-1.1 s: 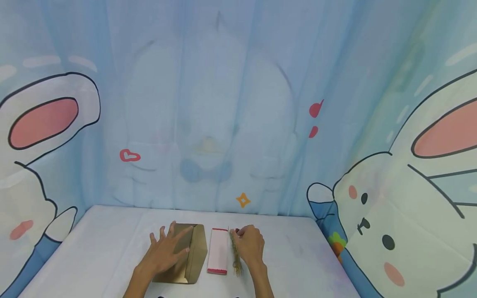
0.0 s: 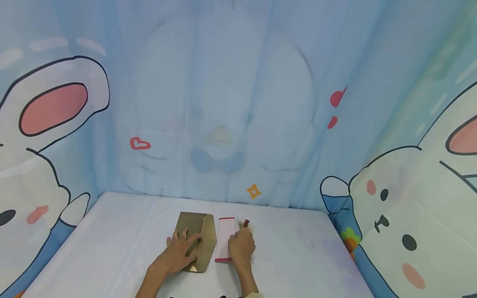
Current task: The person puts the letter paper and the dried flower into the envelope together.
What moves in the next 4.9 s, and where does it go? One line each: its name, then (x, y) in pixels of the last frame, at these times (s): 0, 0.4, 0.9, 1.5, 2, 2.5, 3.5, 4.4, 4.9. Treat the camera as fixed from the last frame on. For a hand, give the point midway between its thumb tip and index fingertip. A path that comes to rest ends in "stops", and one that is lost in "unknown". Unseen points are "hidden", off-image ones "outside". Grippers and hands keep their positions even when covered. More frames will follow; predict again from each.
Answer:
pink letter paper with red edges: (225, 239) (226, 237) (216, 238) (207, 240) (204, 240) (203, 239) (200, 238) hidden hidden
right hand: (247, 232) (248, 230) (238, 232) (230, 234) (224, 233) (222, 233) (217, 231) stops

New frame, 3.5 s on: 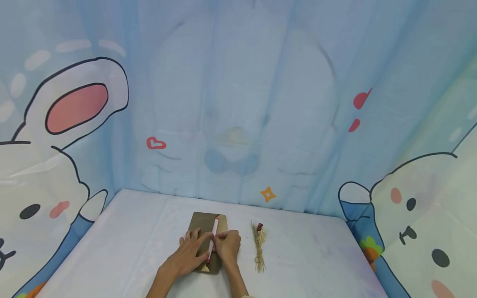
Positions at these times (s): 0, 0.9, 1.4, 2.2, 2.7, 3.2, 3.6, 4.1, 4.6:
small dried flower bouquet: (259, 245) (259, 245) (259, 245) (259, 245) (262, 246) (262, 246) (260, 246) (245, 247) (226, 245)
right hand: (229, 234) (227, 235) (227, 235) (252, 225) (276, 231) (274, 237) (276, 236) (262, 231) (246, 229)

